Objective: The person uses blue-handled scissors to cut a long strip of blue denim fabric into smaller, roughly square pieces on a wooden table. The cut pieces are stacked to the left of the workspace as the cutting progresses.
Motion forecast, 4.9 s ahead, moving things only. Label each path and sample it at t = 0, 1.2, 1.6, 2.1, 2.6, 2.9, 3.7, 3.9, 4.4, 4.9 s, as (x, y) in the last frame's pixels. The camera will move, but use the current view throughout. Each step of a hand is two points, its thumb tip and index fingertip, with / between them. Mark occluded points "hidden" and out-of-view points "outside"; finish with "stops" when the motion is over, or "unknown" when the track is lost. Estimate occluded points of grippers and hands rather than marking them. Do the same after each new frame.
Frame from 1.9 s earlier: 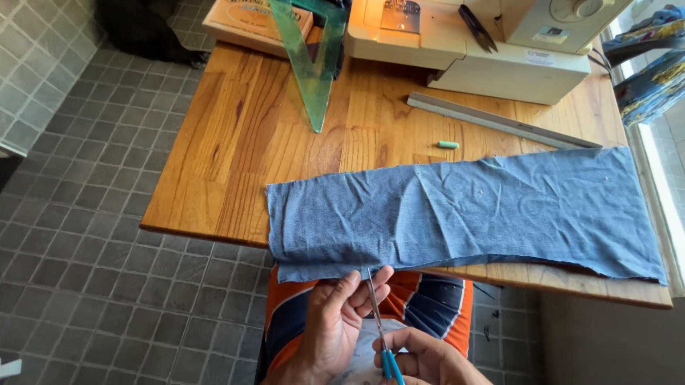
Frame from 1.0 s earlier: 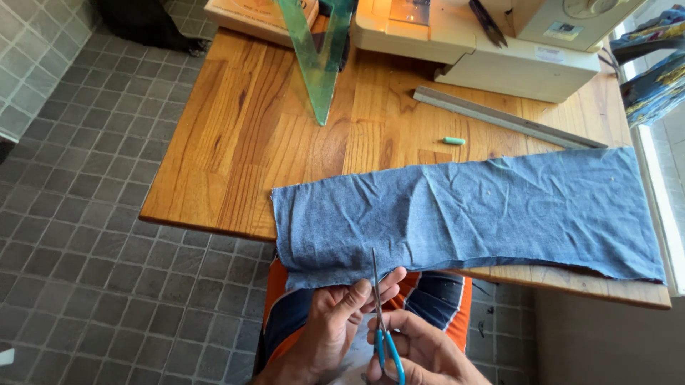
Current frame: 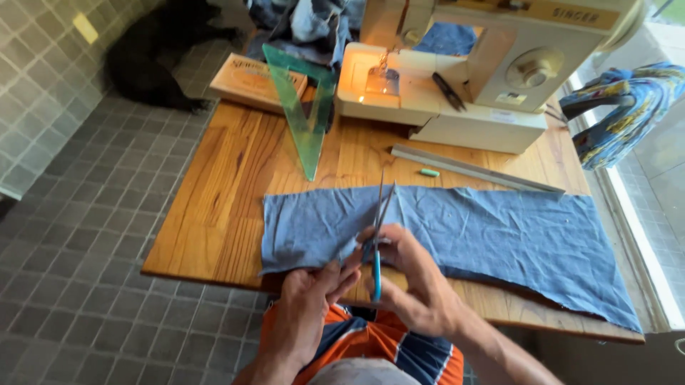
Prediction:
blue-handled scissors: (377, 237) (367, 327) (364, 315) (366, 300) (366, 302) (367, 302) (373, 303) (372, 297) (370, 295) (366, 292)
long blue denim strip: (447, 232) (444, 223) (447, 228) (445, 231) (445, 231) (445, 232) (446, 241) (444, 242) (448, 251) (448, 257)
left hand: (340, 260)/(358, 250) (330, 254)/(334, 278) (344, 265)/(346, 308) (353, 274)/(355, 296) (354, 277)/(354, 300) (354, 282)/(349, 306) (359, 294)/(353, 319) (362, 299)/(381, 310) (358, 319)/(361, 338) (354, 330)/(366, 326)
right hand: (371, 278)/(363, 245) (379, 362)/(359, 344) (371, 345)/(353, 342) (373, 327)/(349, 318) (372, 328)/(351, 324) (373, 329)/(353, 325) (382, 331)/(359, 321) (383, 322)/(362, 326) (383, 325)/(366, 329) (378, 322)/(358, 322)

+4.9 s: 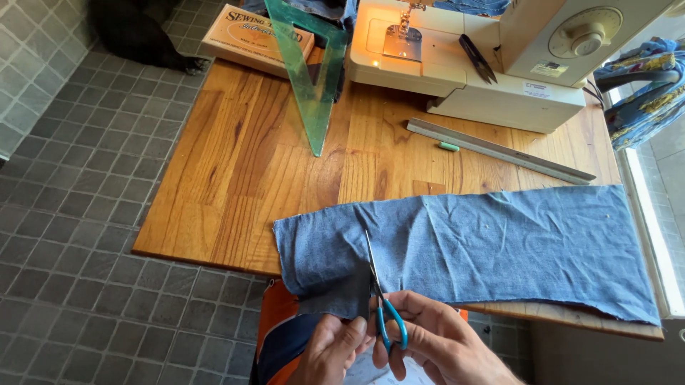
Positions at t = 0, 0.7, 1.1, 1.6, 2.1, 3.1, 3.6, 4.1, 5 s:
blue-handled scissors: (379, 289) (372, 283) (372, 274) (371, 264) (375, 255) (378, 236) (378, 227) (376, 229) (370, 217)
long blue denim strip: (463, 248) (463, 257) (465, 260) (466, 261) (469, 262) (475, 263) (477, 262) (477, 262) (484, 259)
left hand: (361, 321)/(372, 315) (356, 324)/(367, 315) (359, 326)/(370, 303) (360, 330)/(370, 302) (361, 334)/(372, 301) (365, 334)/(375, 298) (365, 337)/(369, 296) (365, 332)/(374, 296) (359, 328)/(373, 305)
right hand: (392, 323)/(369, 319) (383, 316)/(360, 300) (380, 307)/(361, 298) (380, 294)/(358, 286) (384, 283)/(361, 271) (388, 266)/(368, 259) (394, 251)/(371, 249) (382, 262)/(365, 250) (373, 246)/(358, 239)

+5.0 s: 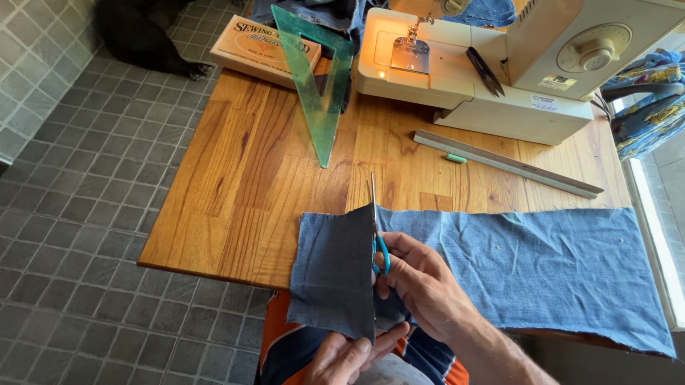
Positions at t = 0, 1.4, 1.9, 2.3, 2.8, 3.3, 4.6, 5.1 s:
blue-handled scissors: (376, 227) (416, 208) (440, 231) (418, 341) (417, 363) hidden (391, 322) (394, 311)
long blue denim strip: (490, 269) (492, 246) (500, 246) (495, 237) (492, 242) stops
hemmed denim square: (334, 273) (260, 211) stops
left hand: (364, 338)/(378, 314) (377, 300)/(359, 271) (378, 280)/(379, 270) (392, 290)/(375, 256) (400, 287)/(387, 260) (381, 283)/(372, 261) (377, 289)/(343, 306) (379, 293)/(345, 309)
right hand: (379, 256)/(363, 249) (414, 235)/(408, 211) (434, 271)/(426, 232) (434, 382)/(409, 348) outside/(405, 371) unknown

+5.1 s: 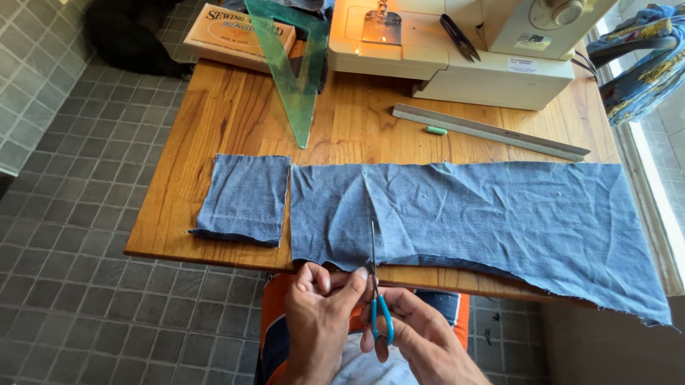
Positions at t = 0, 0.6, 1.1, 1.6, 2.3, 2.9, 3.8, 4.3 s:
blue-handled scissors: (376, 286) (376, 281) (375, 280) (376, 277) (373, 280) (371, 276) (367, 266) (366, 259)
long blue denim strip: (471, 217) (468, 215) (469, 214) (470, 218) (466, 225) (464, 227) stops
left hand: (362, 270)/(328, 287) (361, 270)/(329, 285) (361, 270)/(329, 284) (363, 277)/(328, 291) (360, 293)/(322, 306) (359, 305)/(321, 314) (355, 321)/(314, 326) (359, 325)/(316, 327)
right hand: (387, 319)/(360, 296) (391, 312)/(362, 295) (384, 314)/(359, 293) (390, 311)/(362, 295) (384, 313)/(366, 297) (381, 307)/(362, 294) (377, 295)/(356, 287) (377, 291)/(354, 275)

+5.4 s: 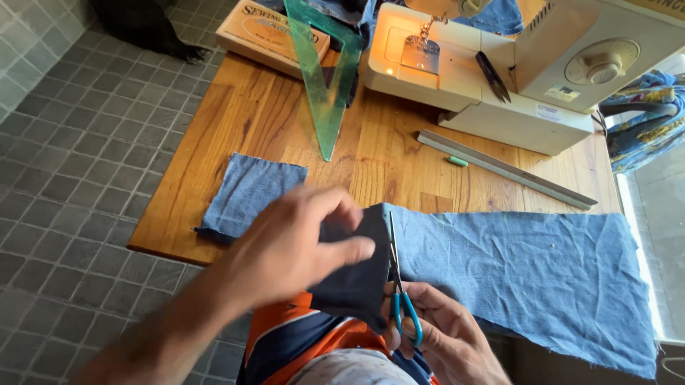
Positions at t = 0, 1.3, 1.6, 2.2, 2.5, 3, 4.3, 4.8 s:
blue-handled scissors: (398, 283) (397, 267) (395, 261) (394, 253) (395, 240) (396, 236) (474, 207) (416, 339)
long blue denim strip: (487, 269) (493, 270) (493, 271) (500, 275) (504, 276) (525, 278) (485, 244) (482, 244)
plain denim square: hidden hidden hidden hidden (342, 261) (341, 262) (250, 194) (250, 194)
left hand: (371, 257)/(351, 232) (385, 236)/(372, 236) (384, 240)/(370, 237) (385, 223)/(376, 221) (384, 215)/(381, 214) (381, 214)/(375, 216) (386, 306)/(383, 282) (388, 288)/(389, 282)
right hand: (413, 321)/(386, 288) (413, 306)/(382, 276) (403, 299)/(381, 271) (400, 292)/(382, 264) (401, 278)/(382, 254) (398, 273)/(384, 248) (463, 234)/(466, 211) (431, 384)/(413, 339)

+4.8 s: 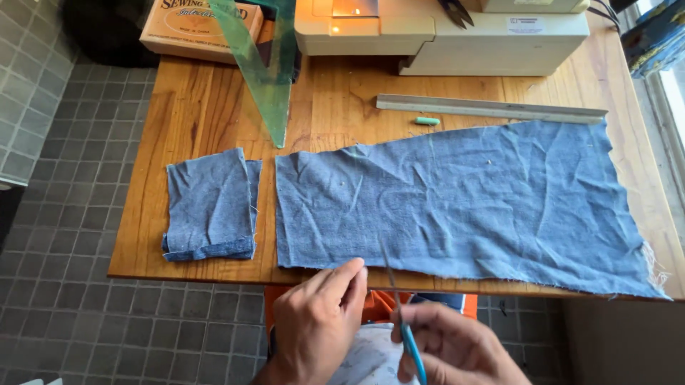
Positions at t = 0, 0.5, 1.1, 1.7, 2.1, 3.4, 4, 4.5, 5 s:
blue-handled scissors: (400, 315) (396, 349) (384, 359) (368, 318) (367, 309) (366, 309) (363, 306) (359, 299) (353, 290)
long blue denim strip: (455, 203) (458, 207) (452, 215) (446, 215) (444, 215) (437, 221) (427, 230) stops
left hand: (361, 269)/(360, 263) (349, 257)/(332, 258) (349, 269)/(319, 290) (349, 277)/(315, 296) (348, 277)/(316, 296) (351, 284)/(313, 302) (351, 291)/(311, 308) (347, 296)/(306, 315) (348, 300)/(310, 311)
right hand: (417, 361)/(399, 315) outside/(388, 356) outside/(378, 369) (378, 360)/(356, 331) (378, 350)/(354, 320) (377, 350)/(352, 314) (376, 345)/(355, 317) (367, 336)/(350, 310) (366, 329)/(348, 308)

